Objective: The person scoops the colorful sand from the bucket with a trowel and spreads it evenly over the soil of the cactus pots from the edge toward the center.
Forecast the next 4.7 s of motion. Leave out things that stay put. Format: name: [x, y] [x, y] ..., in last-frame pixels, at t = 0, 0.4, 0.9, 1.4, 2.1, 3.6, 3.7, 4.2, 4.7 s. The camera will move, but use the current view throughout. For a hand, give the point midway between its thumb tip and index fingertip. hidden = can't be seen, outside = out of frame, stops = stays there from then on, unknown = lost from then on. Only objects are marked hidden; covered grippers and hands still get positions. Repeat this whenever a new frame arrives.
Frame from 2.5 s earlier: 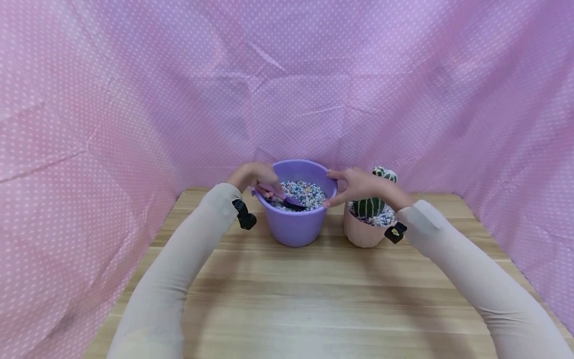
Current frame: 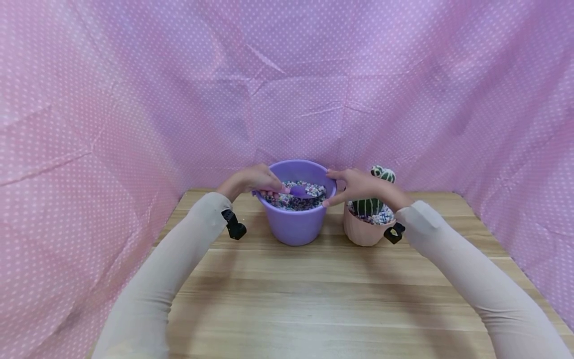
purple trowel with pink handle: [293, 191] [293, 190] [292, 186] [291, 183] [289, 182] [331, 197] [334, 200] [341, 210] [344, 217]
left hand: [280, 195] [281, 194] [283, 188] [280, 185] [275, 184] [316, 198] [319, 202] [329, 211] [334, 219]
right hand: [324, 189] [325, 189] [324, 189] [324, 189] [327, 187] [386, 204] [386, 207] stops

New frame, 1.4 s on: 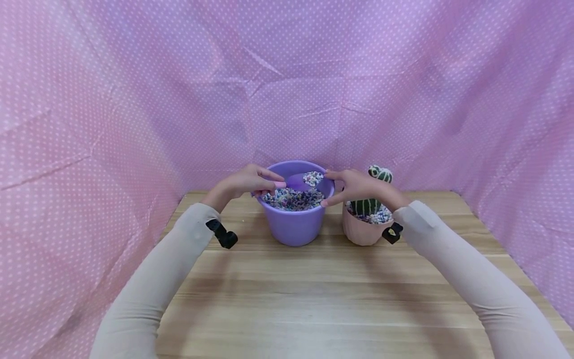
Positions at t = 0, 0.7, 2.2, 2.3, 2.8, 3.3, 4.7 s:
purple trowel with pink handle: [290, 183] [287, 182] [329, 196] [332, 200] [338, 209] [342, 216] [338, 207]
left hand: [279, 186] [274, 184] [314, 198] [317, 201] [327, 211] [332, 218] [330, 207]
right hand: [322, 189] [325, 187] [384, 203] stops

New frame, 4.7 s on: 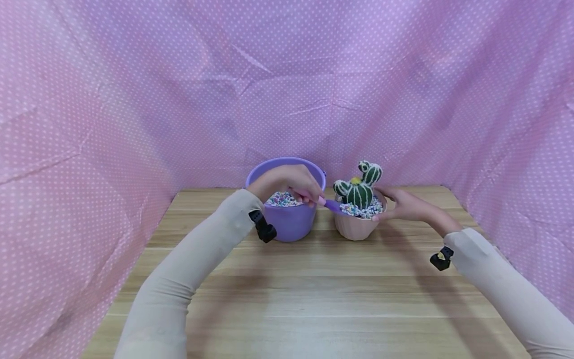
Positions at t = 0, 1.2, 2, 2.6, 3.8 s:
left hand: [321, 204] [324, 203] [323, 201] [321, 202] [314, 195]

